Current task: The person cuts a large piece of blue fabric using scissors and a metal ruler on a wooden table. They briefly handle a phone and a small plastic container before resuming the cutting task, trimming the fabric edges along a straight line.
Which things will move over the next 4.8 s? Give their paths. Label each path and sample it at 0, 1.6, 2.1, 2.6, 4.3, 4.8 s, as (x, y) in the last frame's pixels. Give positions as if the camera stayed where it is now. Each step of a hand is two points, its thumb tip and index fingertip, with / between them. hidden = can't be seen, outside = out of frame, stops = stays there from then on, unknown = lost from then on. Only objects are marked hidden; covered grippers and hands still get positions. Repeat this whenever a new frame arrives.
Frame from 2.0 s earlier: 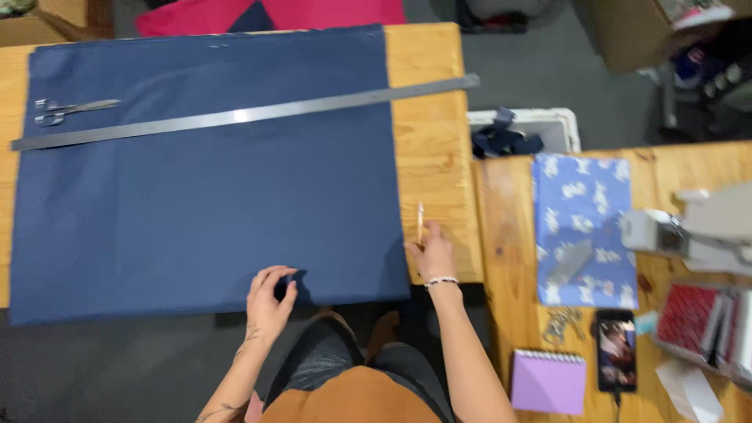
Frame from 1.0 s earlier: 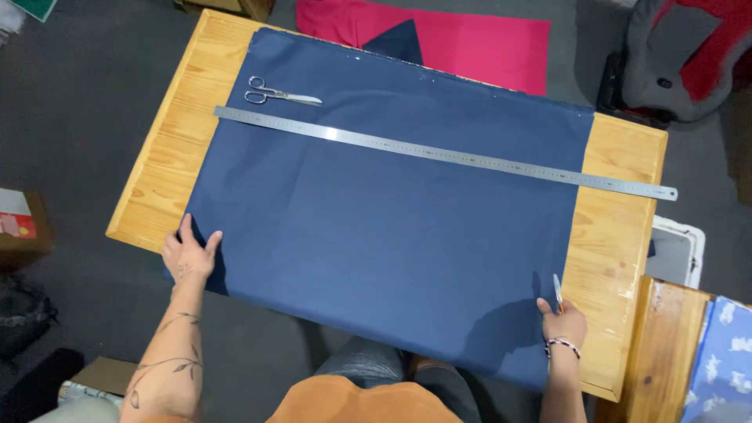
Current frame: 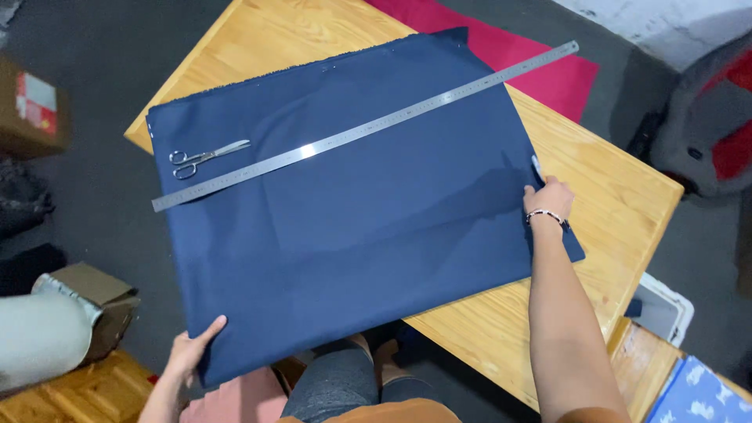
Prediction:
large blue fabric: (353, 206) (435, 191) (442, 187) (424, 166) hidden hidden
long metal ruler: (370, 127) (382, 158) (398, 149) (389, 155) hidden hidden
metal scissors: (206, 156) hidden hidden hidden (221, 371) (201, 355)
orange ballpoint pen: (539, 172) (394, 240) (447, 242) (460, 213) hidden hidden
right hand: (529, 186)/(545, 182) (367, 255)/(398, 222) (393, 258)/(435, 212) (413, 244)/(441, 185) (252, 370)/(245, 362) (229, 354)/(231, 350)

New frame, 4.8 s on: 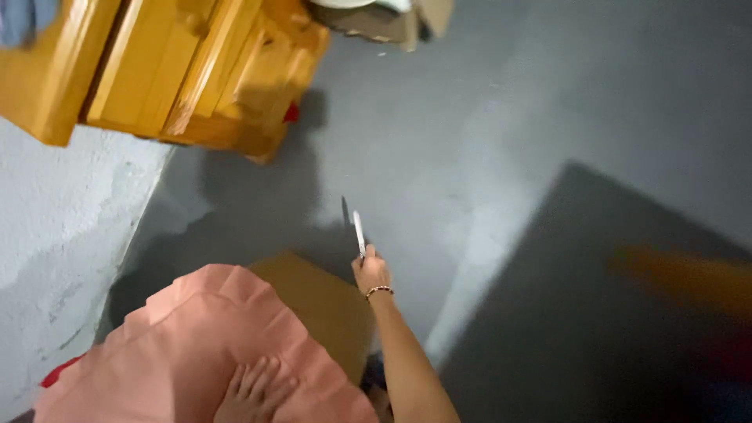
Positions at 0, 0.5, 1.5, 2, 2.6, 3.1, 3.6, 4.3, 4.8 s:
metal scissors: (361, 241) hidden outside outside outside stops
left hand: (274, 398)/(293, 379) outside unknown

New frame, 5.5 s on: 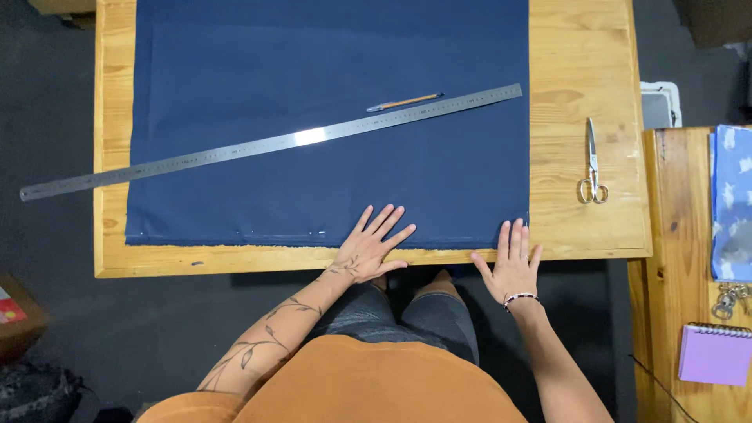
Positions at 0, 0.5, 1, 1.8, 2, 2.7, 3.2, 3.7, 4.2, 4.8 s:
large blue fabric: (329, 112) (323, 115) (338, 112) (335, 107) (328, 116) (332, 125) (343, 134) (345, 129) (342, 132) (341, 134)
left hand: (409, 266)/(416, 226) (403, 270)/(407, 230) (403, 271)/(411, 231) (403, 272)/(410, 232) (401, 273)/(408, 231) (404, 268)/(401, 228) (420, 272)/(419, 228) (418, 271)/(410, 229) stops
right hand: (473, 256)/(505, 224) (468, 253)/(502, 224) (409, 237)/(405, 222) (425, 237)/(418, 226) (448, 228)/(445, 221) (425, 229)/(422, 223) (440, 235)/(437, 230) (439, 235)/(438, 231) (435, 233)/(434, 231) (433, 231)/(432, 231)

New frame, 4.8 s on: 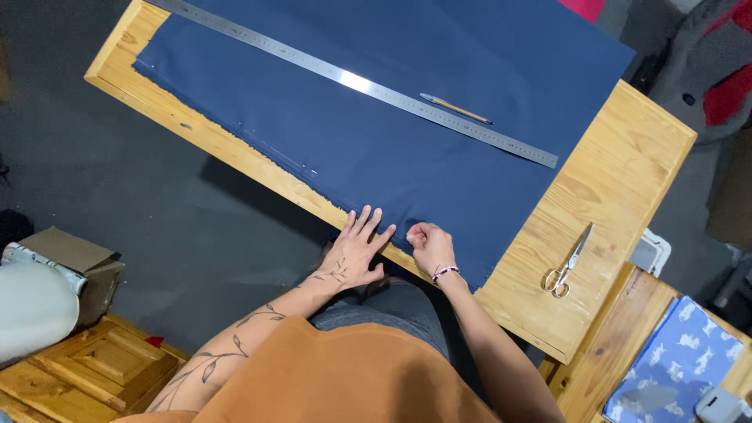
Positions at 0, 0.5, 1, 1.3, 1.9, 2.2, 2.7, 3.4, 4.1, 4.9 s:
large blue fabric: (388, 103) (387, 105) (379, 107) (381, 108) (392, 96) (389, 115) (400, 146) (419, 162) (446, 164) (464, 170)
long metal ruler: (325, 69) (325, 69) (325, 69) (325, 69) (325, 69) (356, 83) (369, 101) (402, 137) (432, 179) (432, 179)
metal scissors: (569, 264) (569, 264) (569, 264) (569, 264) (569, 264) (569, 265) (564, 280) (548, 280) (513, 314) (500, 334)
orange ballpoint pen: (456, 108) (456, 108) (456, 108) (456, 108) (456, 108) (460, 111) (442, 124) (440, 133) (446, 153) (446, 153)
left hand: (379, 266)/(395, 227) (382, 270)/(396, 227) (380, 271)/(396, 228) (379, 270)/(397, 229) (411, 280)/(428, 243) (443, 309)/(468, 276) (412, 297)/(386, 289) (448, 302)/(441, 305) (445, 308)/(441, 310) (444, 317)/(442, 325)
right hand: (410, 237)/(409, 237) (404, 233)/(420, 229) (398, 230)/(413, 236) (397, 230)/(415, 229) (526, 265)/(529, 267) (558, 283)/(569, 289) (551, 306)/(557, 305) (537, 302)/(554, 298) (524, 323)/(499, 323) (524, 348)/(502, 342)

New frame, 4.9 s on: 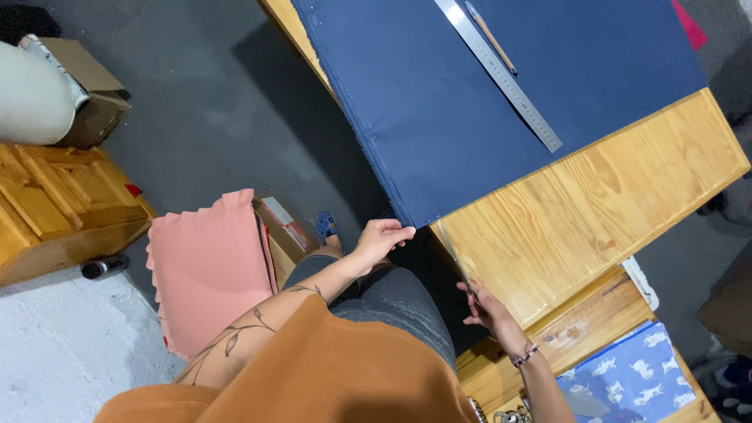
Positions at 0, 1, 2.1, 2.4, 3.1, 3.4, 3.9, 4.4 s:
large blue fabric: (499, 76) (503, 83) (502, 77) (504, 77) (507, 73) (507, 72) (508, 70) (505, 58)
metal scissors: (462, 273) (432, 260) (429, 259) (425, 251) (422, 244) (417, 232) (414, 224) (418, 226)
left hand: (414, 230)/(408, 237) (413, 232)/(407, 232) (411, 231)/(409, 234) (411, 234)/(409, 236) (404, 242)/(402, 237) (406, 246)/(400, 239) (402, 247)/(397, 239) (390, 253)/(389, 246)
right hand: (480, 291)/(460, 284) (421, 280)/(443, 291) (415, 282)/(440, 292) (412, 272)/(436, 283) (409, 264)/(432, 275) (406, 254)/(430, 264) (404, 245)/(427, 259) (418, 254)/(438, 271)

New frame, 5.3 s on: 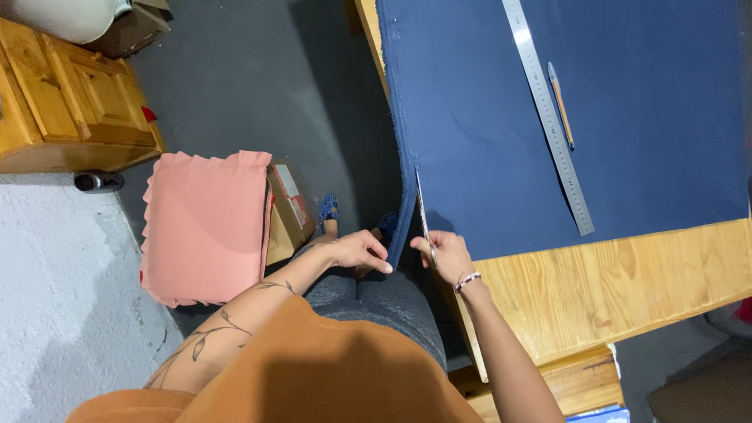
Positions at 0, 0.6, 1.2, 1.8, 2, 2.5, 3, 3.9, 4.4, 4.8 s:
large blue fabric: (570, 112) (567, 99) (564, 89) (567, 75) (572, 85) (565, 86) (562, 79) (558, 67) (559, 59) (556, 47)
metal scissors: (424, 221) (421, 212) (420, 200) (419, 186) (422, 172) (417, 157) (417, 150) (411, 127) (408, 114) (409, 113)
left hand: (391, 272)/(389, 263) (418, 189)/(414, 185) (409, 166)/(402, 167) (405, 169)/(399, 167) (410, 177)/(405, 174) (403, 185)/(399, 183) (396, 187)/(392, 183) (393, 191)/(389, 188) (391, 186)/(388, 179) (398, 78)/(388, 79)
right hand: (408, 234)/(426, 258) (404, 227)/(426, 250) (401, 216)/(424, 240) (401, 201)/(423, 223) (406, 186)/(423, 212) (402, 174)/(421, 199) (400, 166)/(421, 190) (394, 145)/(416, 167) (389, 129)/(415, 153) (392, 130)/(417, 153)

